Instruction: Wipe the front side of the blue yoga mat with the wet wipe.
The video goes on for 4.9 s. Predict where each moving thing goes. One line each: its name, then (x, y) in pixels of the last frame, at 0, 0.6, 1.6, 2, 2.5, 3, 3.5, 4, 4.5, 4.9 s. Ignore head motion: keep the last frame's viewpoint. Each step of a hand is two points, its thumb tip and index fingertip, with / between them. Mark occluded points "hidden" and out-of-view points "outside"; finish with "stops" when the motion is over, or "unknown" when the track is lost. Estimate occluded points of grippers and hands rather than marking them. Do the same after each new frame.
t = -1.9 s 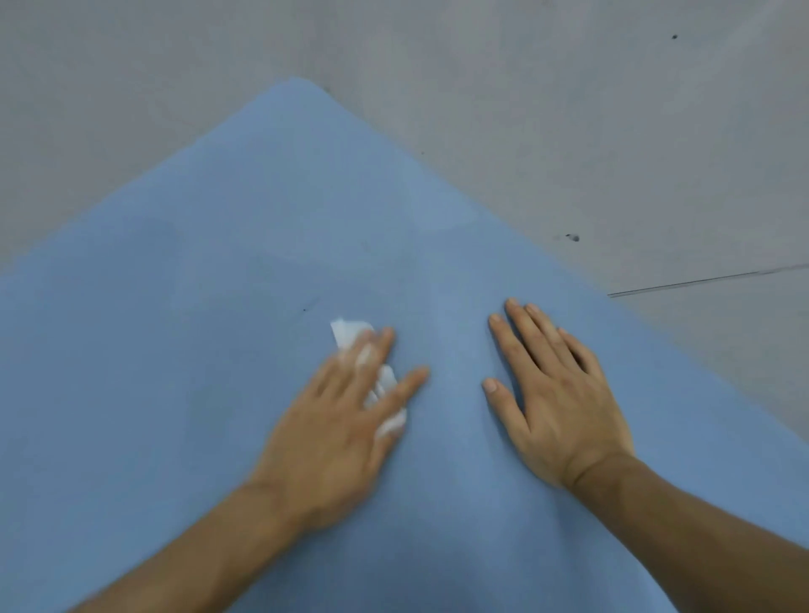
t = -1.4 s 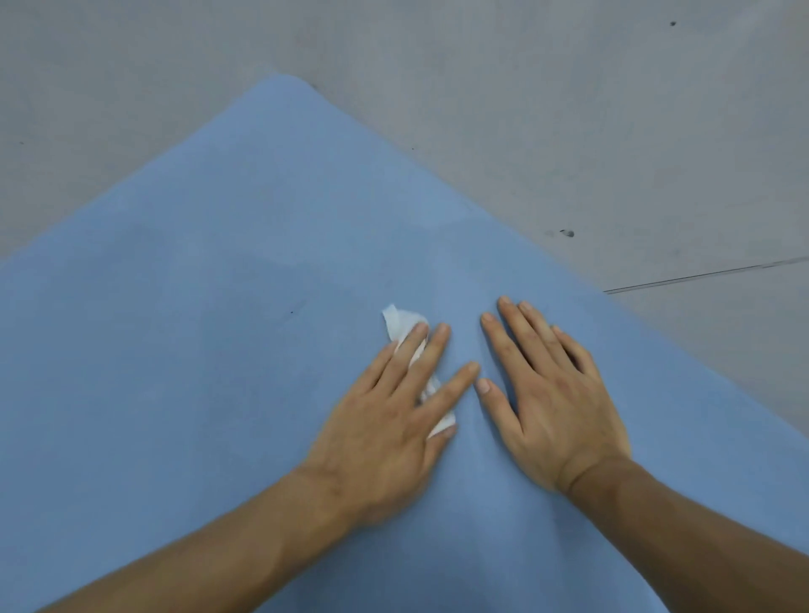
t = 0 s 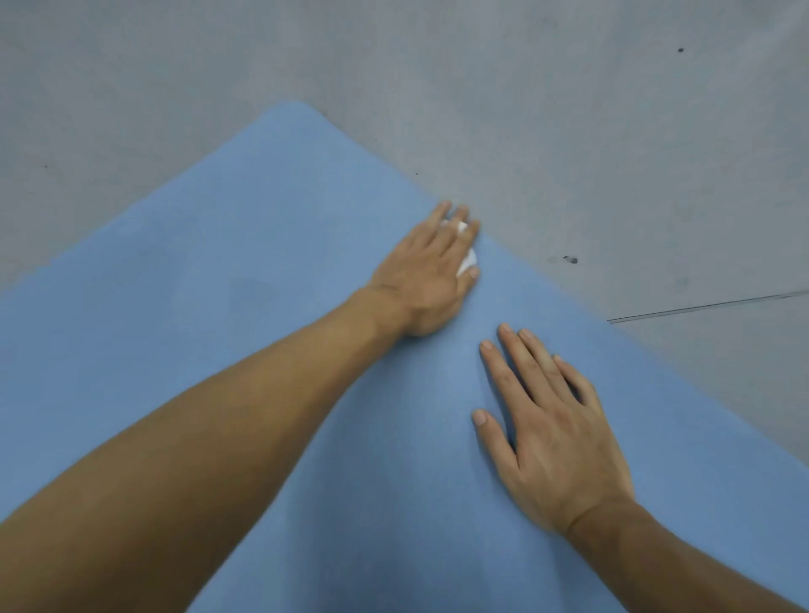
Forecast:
white wet wipe: (461, 245) (361, 214) (220, 251) (222, 249) (218, 247) (345, 200) (282, 153) (381, 186) (298, 145) (336, 212)
left hand: (473, 263)/(470, 213) (381, 237)/(380, 197) (224, 273)/(219, 234) (221, 274)/(224, 233) (220, 271)/(212, 227) (345, 216)/(345, 172) (272, 166)/(264, 135) (361, 204)/(376, 166) (281, 164)/(282, 132) (313, 237)/(329, 195)
right hand: (485, 408)/(494, 346) (485, 409)/(493, 345) (484, 408)/(494, 345) (434, 367)/(456, 308) (342, 285)/(375, 238) (340, 283)/(373, 231) stops

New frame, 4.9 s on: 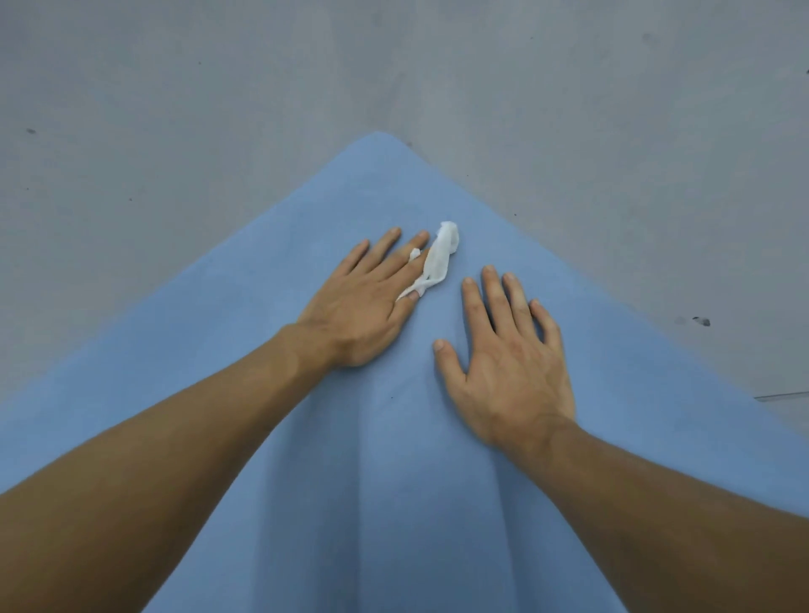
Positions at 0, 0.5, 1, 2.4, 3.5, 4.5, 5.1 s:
white wet wipe: (436, 259) (427, 351) (426, 350) (480, 426) (427, 451) (516, 369) (494, 407)
left hand: (411, 287)/(427, 239) (410, 397)/(412, 338) (410, 395)/(414, 336) (455, 518)/(421, 428) (432, 534)/(440, 484) (453, 516)/(423, 426) (454, 515)/(423, 425)
right hand: (446, 339)/(475, 276) (452, 329)/(474, 277) (462, 394)/(480, 329) (539, 384)/(534, 389) (452, 513)/(429, 485) (511, 439)/(509, 371) (476, 518)/(498, 403)

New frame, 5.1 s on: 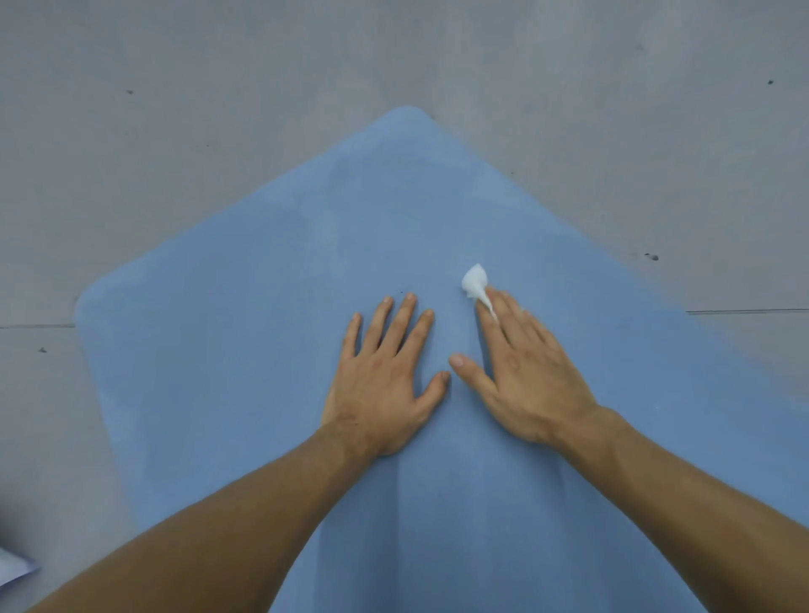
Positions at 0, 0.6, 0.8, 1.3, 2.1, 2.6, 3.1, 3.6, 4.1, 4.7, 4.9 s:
white wet wipe: (478, 286) (514, 276) (520, 313) (530, 281) (544, 373) (525, 424) (567, 450) outside outside outside outside
left hand: (442, 369)/(424, 309) (442, 370)/(424, 309) (439, 369)/(423, 310) (442, 372)/(437, 316) (442, 371)/(449, 328) (485, 485)/(503, 427) (506, 505)/(509, 430) (512, 510)/(521, 445) outside outside outside
right hand: (457, 354)/(483, 294) (481, 338)/(518, 285) (497, 387)/(526, 325) (501, 341)/(532, 291) (519, 459)/(547, 386) (506, 515)/(532, 441) (534, 534)/(571, 463) outside outside outside outside

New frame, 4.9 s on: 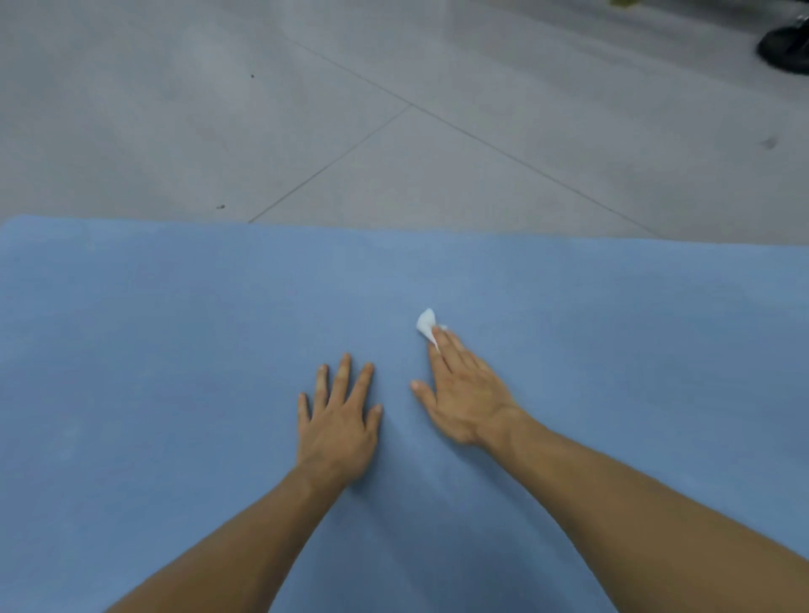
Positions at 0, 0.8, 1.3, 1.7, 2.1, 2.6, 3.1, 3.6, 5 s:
white wet wipe: (429, 325) (450, 431) (470, 451) (485, 410) (364, 485) (474, 374) (503, 402) (516, 432) (604, 450)
left hand: (376, 400)/(363, 359) (416, 429)/(415, 383) (409, 435)/(402, 385) (393, 429)/(386, 382) (357, 426)/(348, 380) (366, 426)/(363, 383) (425, 411)/(426, 370) (466, 402)/(462, 356) (587, 389)/(585, 344)
right hand: (416, 378)/(435, 329) (458, 512)/(467, 448) (476, 540)/(486, 461) (484, 477)/(500, 416) (374, 585)/(385, 492) (465, 438)/(484, 379) (497, 466)/(516, 409) (506, 509)/(528, 445) (579, 520)/(616, 470)

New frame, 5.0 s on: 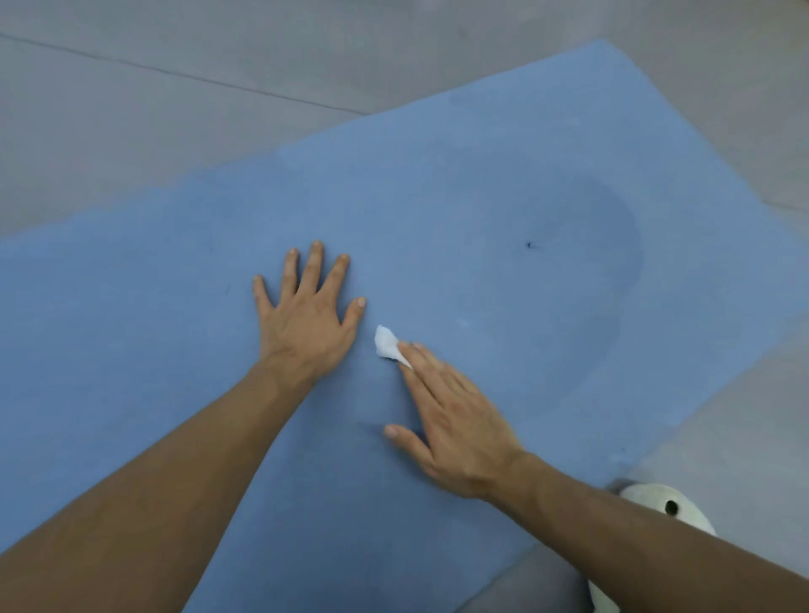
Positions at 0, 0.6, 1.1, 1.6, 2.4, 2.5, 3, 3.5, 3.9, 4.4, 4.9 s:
white wet wipe: (388, 344) (439, 245) (431, 212) (440, 237) (341, 255) (291, 290) (348, 250) (279, 313) (291, 337) (378, 309) (269, 453)
left hand: (356, 296)/(337, 254) (360, 282)/(341, 237) (359, 280)/(339, 235) (321, 308)/(307, 258) (192, 404)/(161, 348) (191, 403)/(159, 349) (198, 396)/(163, 347) (200, 408)/(166, 361) (198, 408)/(165, 362) (201, 413)/(170, 367) (206, 434)/(187, 383)
right hand: (392, 418)/(407, 353) (422, 305)/(445, 256) (418, 269)/(437, 214) (423, 290)/(449, 239) (328, 318)/(349, 254) (286, 361)/(299, 288) (333, 312)/(359, 252) (289, 383)/(296, 315) (290, 417)/(304, 337) (362, 373)/(393, 312) (274, 552)/(291, 454)

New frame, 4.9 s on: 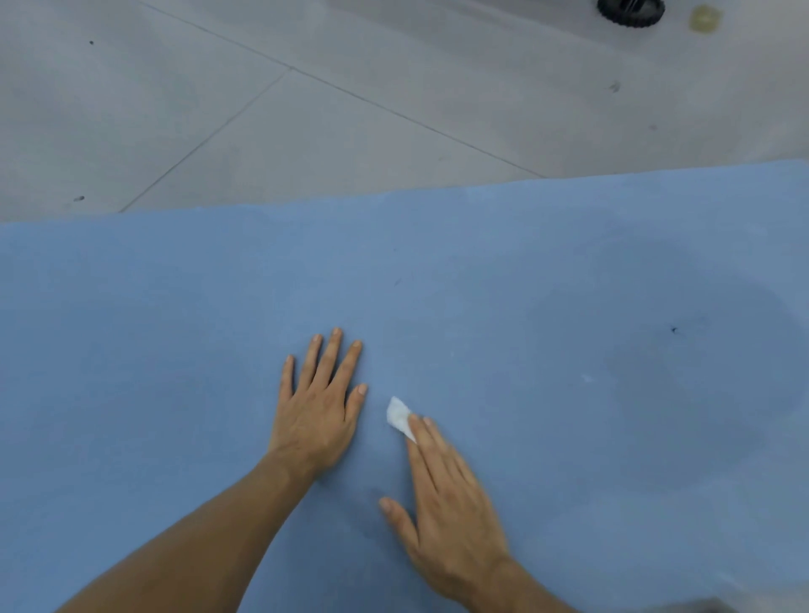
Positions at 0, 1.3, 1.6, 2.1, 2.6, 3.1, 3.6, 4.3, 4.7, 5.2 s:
white wet wipe: (399, 416) (466, 430) (406, 473) (471, 459) (499, 425) (399, 466) (437, 357) (388, 325) (390, 315) (361, 317)
left hand: (358, 382)/(352, 340) (387, 403)/(381, 360) (397, 412)/(396, 368) (395, 396)/(385, 350) (385, 392)/(376, 348) (376, 395)/(367, 350) (343, 406)/(335, 360) (312, 403)/(303, 358) (313, 383)/(304, 340) (318, 366)/(308, 322)
right hand: (384, 493)/(413, 425) (452, 499)/(480, 445) (402, 553)/(422, 488) (458, 531)/(487, 473) (497, 495)/(517, 442) (401, 544)/(417, 474) (428, 418)/(447, 365) (382, 382)/(396, 328) (383, 369)/(403, 319) (353, 376)/(373, 317)

